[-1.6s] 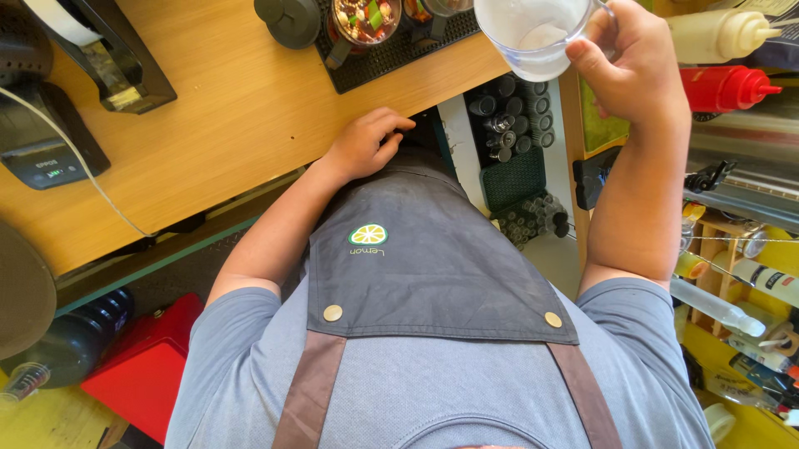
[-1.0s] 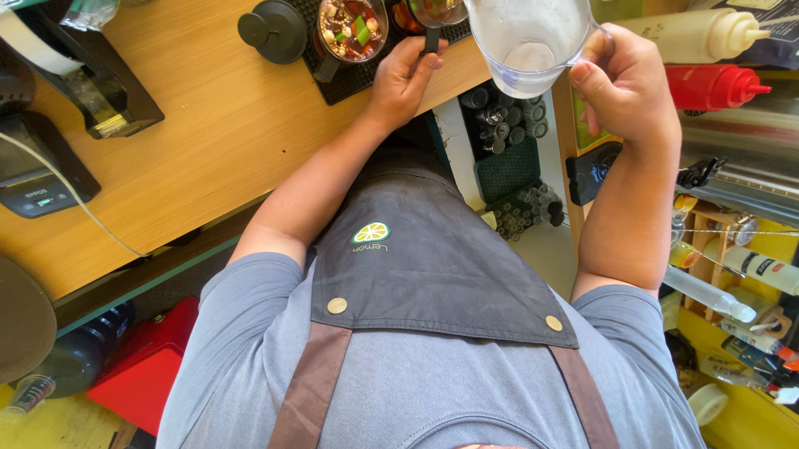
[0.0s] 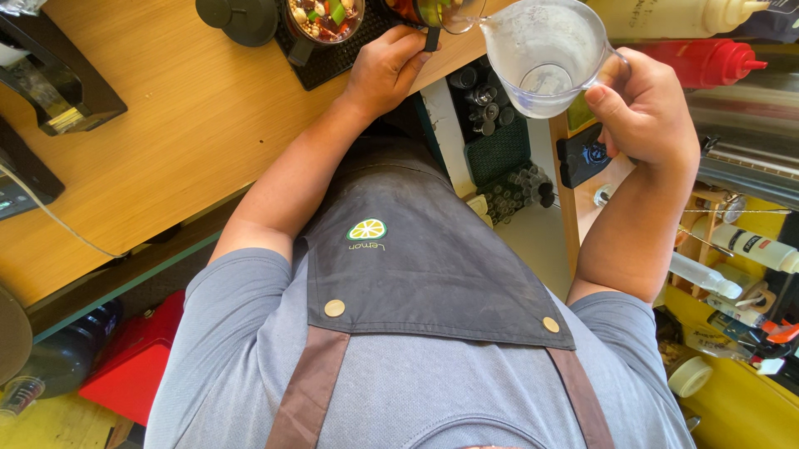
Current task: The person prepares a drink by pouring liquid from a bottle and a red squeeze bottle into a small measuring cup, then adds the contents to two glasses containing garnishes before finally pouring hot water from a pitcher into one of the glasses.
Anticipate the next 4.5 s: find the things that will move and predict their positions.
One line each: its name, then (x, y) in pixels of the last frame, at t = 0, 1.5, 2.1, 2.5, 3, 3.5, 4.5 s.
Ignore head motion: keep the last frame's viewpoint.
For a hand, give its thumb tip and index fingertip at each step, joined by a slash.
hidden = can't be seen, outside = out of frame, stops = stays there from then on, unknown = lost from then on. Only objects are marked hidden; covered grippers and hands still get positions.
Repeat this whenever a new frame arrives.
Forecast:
clear plastic measuring pitcher: (546, 55) (552, 54) (521, 27) (517, 26) (507, 23) (436, 35) (440, 64)
glass tea press with black handle: (431, 9) (433, 18) (410, 10) outside stops
left hand: (429, 53)/(431, 44) (427, 54)/(432, 45) (417, 44)/(424, 27) (463, 201)/(484, 191) (563, 288)/(578, 288) (406, 135)/(418, 124) (368, 135)/(377, 131)
right hand: (588, 91)/(600, 94) (595, 86)/(612, 98) (555, 43)/(577, 48) (560, 39)/(577, 54) (572, 50)/(570, 59) (500, 58)/(511, 54) (458, 127)/(458, 127)

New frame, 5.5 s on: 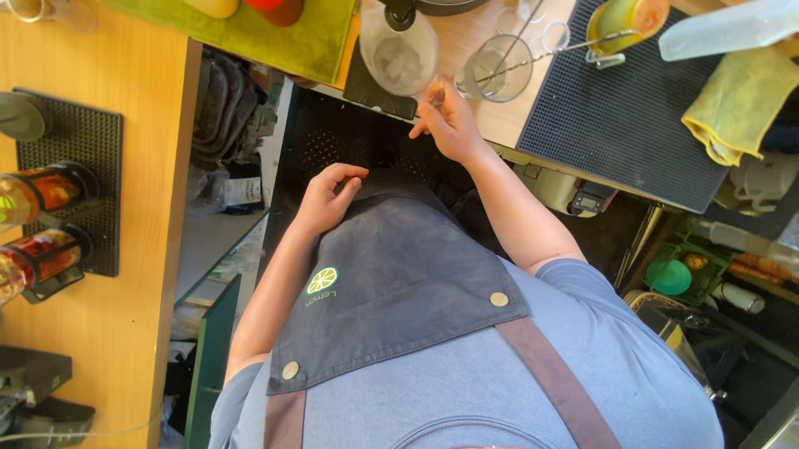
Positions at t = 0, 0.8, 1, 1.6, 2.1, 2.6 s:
clear plastic measuring pitcher: (399, 52) (405, 90) (405, 90) (405, 90) hidden hidden
long twisted metal bar spoon: (547, 54) (556, 102) (633, 138) (59, 278) outside outside
left hand: (359, 181)/(365, 172) (362, 176)/(368, 166) (364, 201)/(371, 185) (405, 329)/(416, 314) (101, 251)/(92, 250) (99, 197)/(117, 200)
right hand: (423, 107)/(424, 102) (581, 92)/(568, 89) (733, 135)/(686, 115) (117, 226)/(120, 167) outside (6, 165)/(8, 163)

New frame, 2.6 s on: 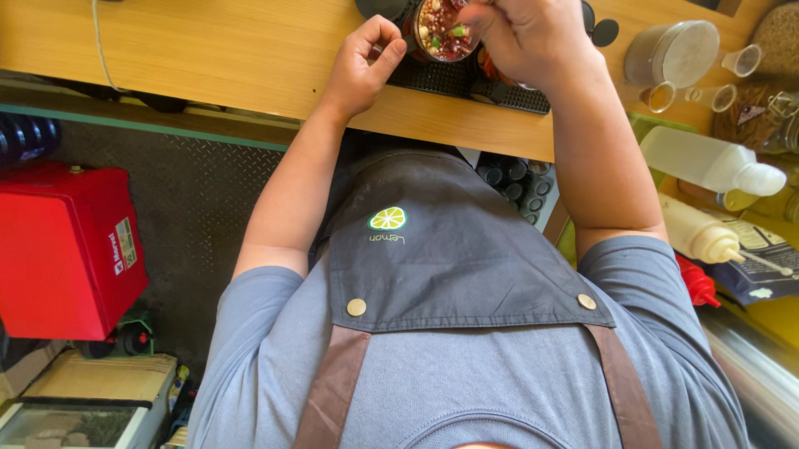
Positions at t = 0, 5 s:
right hand: (471, 14)/(470, 14) (488, 22)/(492, 33)

